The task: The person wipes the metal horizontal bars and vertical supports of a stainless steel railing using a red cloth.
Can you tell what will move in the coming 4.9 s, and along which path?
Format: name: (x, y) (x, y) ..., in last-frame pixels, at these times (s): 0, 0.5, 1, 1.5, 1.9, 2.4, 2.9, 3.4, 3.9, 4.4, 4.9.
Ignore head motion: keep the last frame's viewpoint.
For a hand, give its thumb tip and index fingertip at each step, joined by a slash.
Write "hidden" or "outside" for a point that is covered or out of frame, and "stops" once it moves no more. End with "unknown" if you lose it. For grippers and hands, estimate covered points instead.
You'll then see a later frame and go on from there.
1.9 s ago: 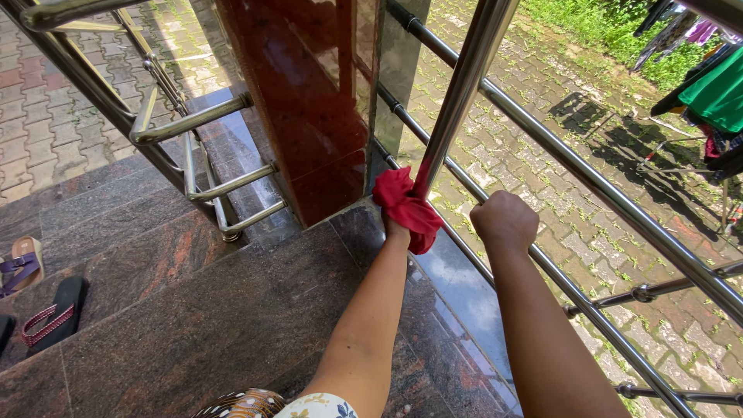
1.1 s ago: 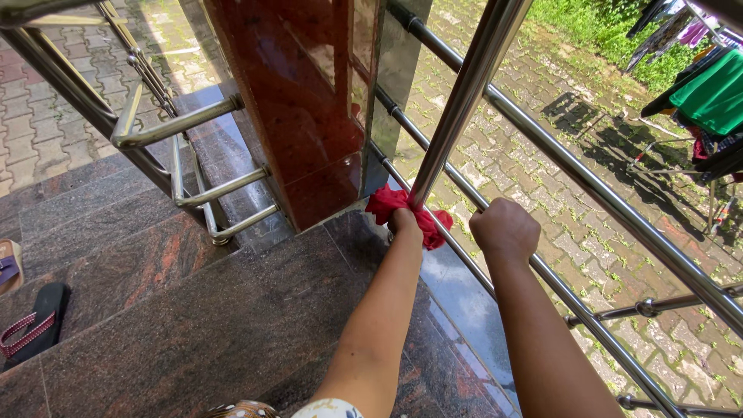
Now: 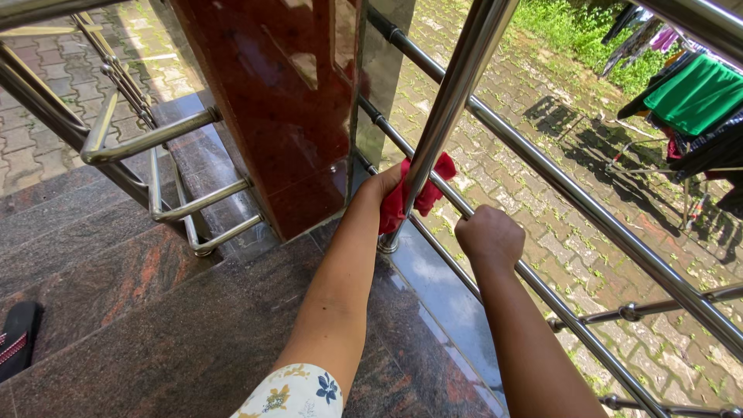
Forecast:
red cloth: (412, 188) (392, 201) (397, 231) (391, 209) (420, 198) (393, 199) (403, 207) (405, 147) (386, 189) (620, 75) (623, 55)
left hand: (425, 169)/(427, 180) (399, 189)/(402, 192) (395, 214)/(398, 219) (391, 190)/(396, 197) (424, 180)/(428, 196) (412, 193)/(408, 188) (424, 191)/(422, 159) (412, 137)/(402, 121) (411, 173)/(390, 153) (605, 84)/(639, 4) outside
right hand: (469, 221)/(478, 231) (466, 223)/(479, 231) (469, 219)/(479, 229) (466, 222)/(477, 231) (461, 220)/(474, 228) (466, 222)/(479, 229) (466, 221)/(479, 229) (467, 216)/(478, 227) (458, 218)/(477, 224) (696, 145)/outside outside

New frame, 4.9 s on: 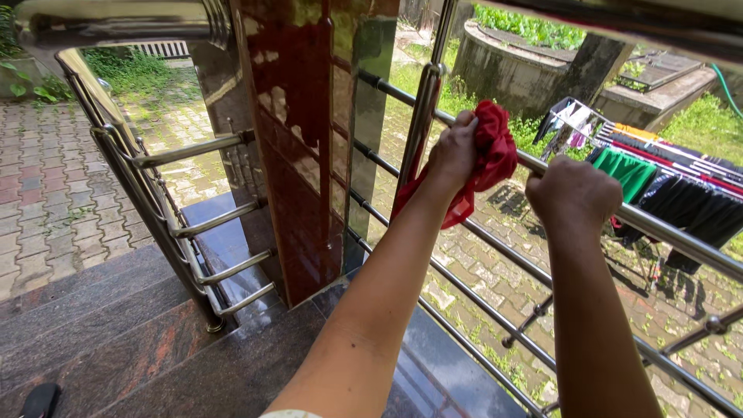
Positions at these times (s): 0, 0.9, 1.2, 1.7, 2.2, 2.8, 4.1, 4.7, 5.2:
red cloth: (485, 153) (477, 138) (484, 97) outside outside outside (133, 25) (140, 2) (109, 24)
left hand: (474, 121)/(472, 124) (471, 120)/(474, 108) (473, 79)/(473, 75) outside outside outside (52, 61)/(73, 78) (12, 37)/(30, 47) outside/(26, 14)
right hand: (540, 171)/(560, 196) (522, 154)/(546, 165) (519, 122)/(555, 107) (396, 57)/outside outside outside (150, 48)/(120, 8) (149, 28)/outside (109, 44)/(90, 10)

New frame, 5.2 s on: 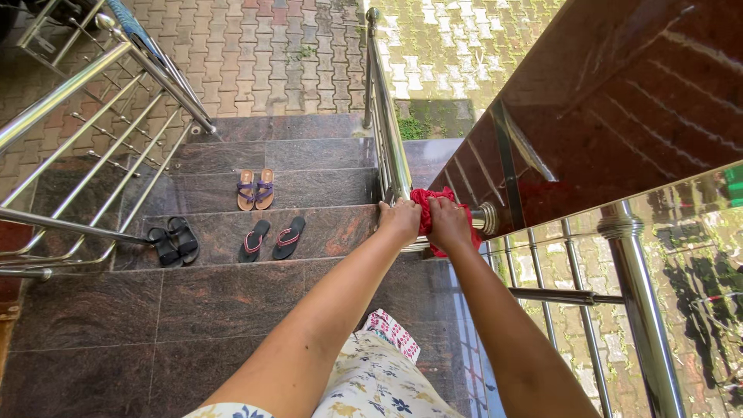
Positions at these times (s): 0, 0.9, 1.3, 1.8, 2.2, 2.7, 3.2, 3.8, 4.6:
red cloth: (439, 214) (444, 190) (444, 201) (443, 194) (445, 188) (451, 189) (440, 195) (453, 181) (459, 187)
left hand: (411, 221)/(415, 212) (415, 212)/(427, 187) (414, 198)/(430, 178) (422, 201)/(421, 198) (421, 196)/(426, 188) (412, 209)/(442, 186) (416, 207)/(427, 192) (429, 210)/(439, 172) (421, 197)/(423, 193)
right hand: (435, 226)/(434, 199) (438, 208)/(444, 193) (457, 204)/(458, 198) (450, 211)/(456, 190) (456, 210)/(456, 184) (455, 218)/(454, 184) (448, 220)/(450, 187) (447, 191)/(461, 186) (455, 195)/(473, 209)

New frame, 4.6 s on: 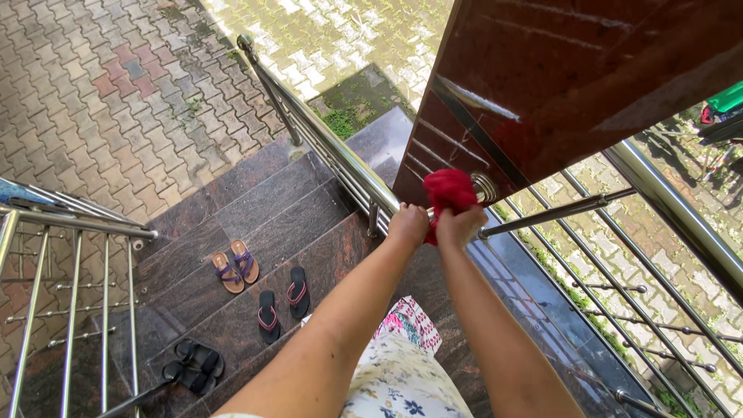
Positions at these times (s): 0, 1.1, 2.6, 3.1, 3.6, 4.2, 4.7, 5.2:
red cloth: (448, 195) (474, 193) (459, 221) (447, 227) (423, 219) (413, 223) (393, 208) (388, 209)
left hand: (419, 222)/(417, 216) (426, 225)/(423, 222) (427, 228)/(425, 225) (418, 223)/(419, 222) (383, 233)/(378, 197) (385, 225)/(390, 206) (363, 226)/(365, 210) (370, 229)/(375, 206)
right hand: (450, 205)/(472, 207) (452, 188)/(471, 214) (454, 215)/(437, 209) (430, 226)/(436, 224) (401, 236)/(405, 195) (430, 256)/(409, 205) (395, 225)/(407, 194) (382, 210)/(402, 192)

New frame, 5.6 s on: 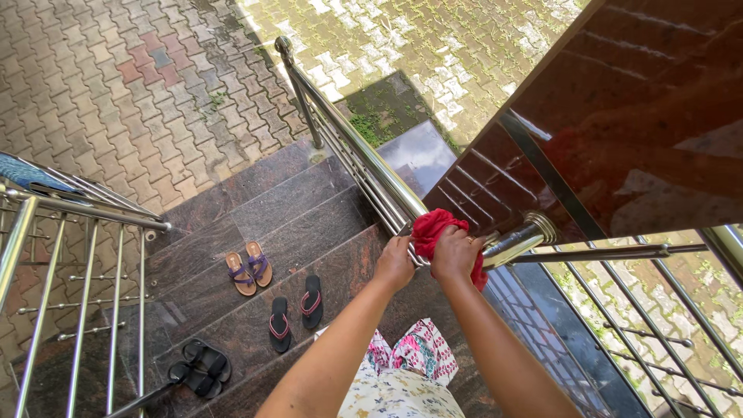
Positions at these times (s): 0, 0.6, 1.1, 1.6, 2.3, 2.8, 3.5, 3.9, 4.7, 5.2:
red cloth: (443, 238) (432, 239) (425, 237) (509, 242) (511, 230) (506, 245) (484, 253) (504, 246) (456, 270) (461, 295)
left hand: (408, 256)/(413, 238) (400, 264)/(401, 240) (407, 263)/(408, 226) (491, 276)/(492, 228) (458, 267)/(458, 237) (457, 269)/(467, 239) (459, 262)/(463, 238) (455, 266)/(459, 239) (470, 225)/(466, 220) (502, 271)/(476, 249)
right hand: (443, 248)/(459, 228) (441, 268)/(453, 238) (420, 240)/(428, 208) (525, 244)/(519, 221) (484, 239)/(514, 230) (529, 233)/(522, 226) (487, 245)/(495, 235) (520, 227)/(523, 225) (442, 260)/(446, 250) (459, 286)/(463, 280)

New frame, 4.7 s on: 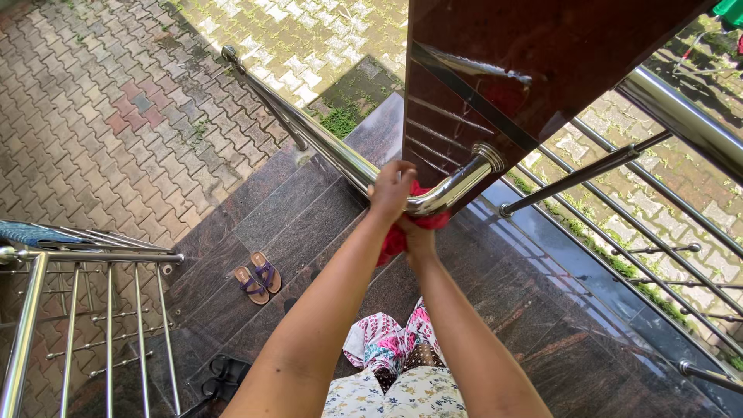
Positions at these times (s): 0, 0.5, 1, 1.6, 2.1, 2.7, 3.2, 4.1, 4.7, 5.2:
red cloth: (412, 221) (429, 246) (428, 185) (429, 186) (437, 181) (400, 200) (386, 200) (401, 194) (424, 176) (404, 185)
left hand: (412, 174)/(410, 171) (446, 209)/(424, 196) (445, 212)/(425, 197) (450, 206)/(431, 195) (451, 210)/(430, 202) (447, 210)/(434, 202) (449, 213)/(435, 205) (447, 208)/(427, 199) (449, 201)/(427, 187) (443, 206)/(423, 189)
right hand: (395, 214)/(400, 205) (424, 238)/(429, 232) (410, 196)/(427, 183) (482, 196)/(461, 172) (443, 190)/(432, 191) (386, 218)/(397, 211) (396, 225)/(408, 216) (404, 227)/(421, 218) (419, 183)/(429, 177) (441, 190)/(438, 179)

